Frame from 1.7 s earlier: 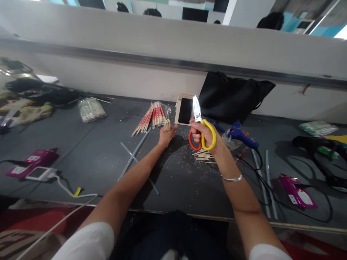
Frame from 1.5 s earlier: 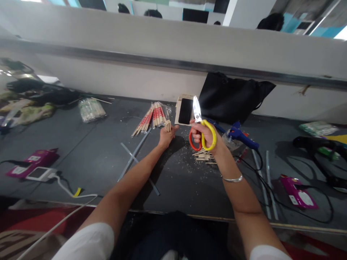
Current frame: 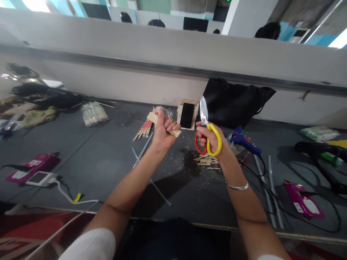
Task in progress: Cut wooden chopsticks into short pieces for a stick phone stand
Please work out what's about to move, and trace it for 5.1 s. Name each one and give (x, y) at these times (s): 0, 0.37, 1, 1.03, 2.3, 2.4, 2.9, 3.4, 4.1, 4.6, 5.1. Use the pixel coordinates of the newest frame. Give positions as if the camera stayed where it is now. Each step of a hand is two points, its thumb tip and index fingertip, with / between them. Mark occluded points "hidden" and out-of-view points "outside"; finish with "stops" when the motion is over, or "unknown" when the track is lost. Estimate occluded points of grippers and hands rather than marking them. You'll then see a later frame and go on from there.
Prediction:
scissors with red and yellow handles: (207, 130) (212, 127) (220, 125) (220, 125) (208, 128) (207, 128) (202, 129) (205, 128) (200, 137) (204, 180) (205, 184)
bundle of bare wooden sticks: (163, 124) (172, 120) (191, 133) (191, 133) (191, 135) (191, 135) (189, 133) (189, 133) (164, 138) (161, 142) (153, 138)
left hand: (158, 105)/(164, 123) (191, 117)/(178, 130) (196, 134)/(187, 141) (195, 134)/(187, 141) (208, 143)/(198, 144) (207, 141)/(198, 143) (196, 138)/(191, 143) (192, 136)/(190, 140) (165, 143)/(160, 141) (160, 146)/(155, 143) (149, 141)/(149, 141)
right hand: (196, 127)/(198, 124) (200, 124)/(204, 119) (204, 129)/(210, 116) (204, 129)/(209, 116) (193, 135)/(198, 116) (191, 134)/(197, 116) (189, 130)/(194, 119) (189, 129)/(197, 117) (193, 141)/(195, 130) (206, 187)/(197, 171) (201, 179)/(197, 169)

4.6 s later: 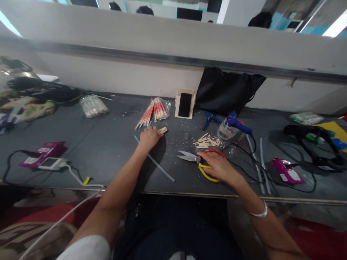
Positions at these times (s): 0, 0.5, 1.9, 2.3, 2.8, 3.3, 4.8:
bundle of bare wooden sticks: (161, 131) (153, 127) (148, 122) (150, 119) (150, 126) stops
left hand: (160, 134)/(155, 132) (150, 130)/(149, 130) (145, 129)/(145, 130) (149, 129)/(145, 128) (156, 118)/(154, 119) (157, 120)/(155, 123) (156, 121)/(157, 124)
right hand: (204, 167)/(196, 154) (200, 161)/(196, 153) (191, 153)/(189, 153) stops

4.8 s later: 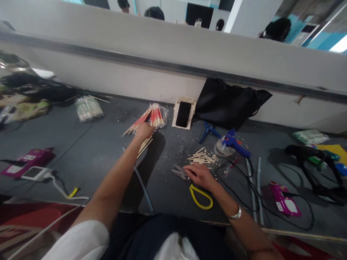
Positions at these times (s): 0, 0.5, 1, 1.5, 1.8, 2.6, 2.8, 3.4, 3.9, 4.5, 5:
wooden chopstick: hidden (160, 134) (196, 152) (196, 149) (199, 153) (194, 152) (197, 161) (194, 163) (218, 172) (203, 166) (196, 166)
wooden chopstick: hidden (161, 135) (198, 152) (197, 149) (200, 154) (195, 153) (198, 163) (195, 165) (218, 173) (203, 168) (201, 165)
left hand: (152, 129)/(152, 133) (160, 147)/(155, 151) (182, 175)/(179, 178) (186, 166)/(181, 172) (186, 168)/(181, 175) (185, 170)/(176, 177) (185, 175)/(176, 180) (183, 169)/(178, 176) (167, 177)/(162, 185) (166, 141)/(167, 136) (193, 169)/(193, 172)
right hand: (184, 170)/(181, 170) (184, 170)/(181, 170) (188, 165)/(184, 160) (193, 150)/(187, 150) (199, 148)/(193, 150) (184, 160)/(179, 157) (209, 147)/(197, 148) (201, 155)/(185, 159) (257, 166)/(231, 168) (216, 157)/(206, 163) (200, 156)/(190, 163)

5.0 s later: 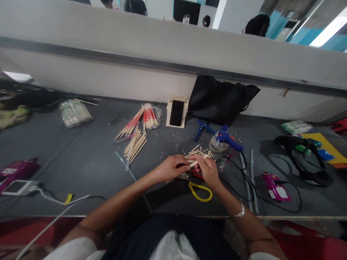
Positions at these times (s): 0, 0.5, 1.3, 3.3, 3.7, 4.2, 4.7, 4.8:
wooden chopstick: (192, 164) (162, 127) (163, 113) hidden hidden hidden hidden hidden
wooden chopstick: (197, 162) (190, 164) (187, 166) (187, 169) stops
left hand: (190, 167)/(190, 170) (161, 130)/(163, 131) (166, 109)/(167, 106) (168, 102)/(170, 102) (167, 99)/(166, 99) (169, 102)/(168, 99) (168, 102)/(172, 102) (169, 102)/(172, 102)

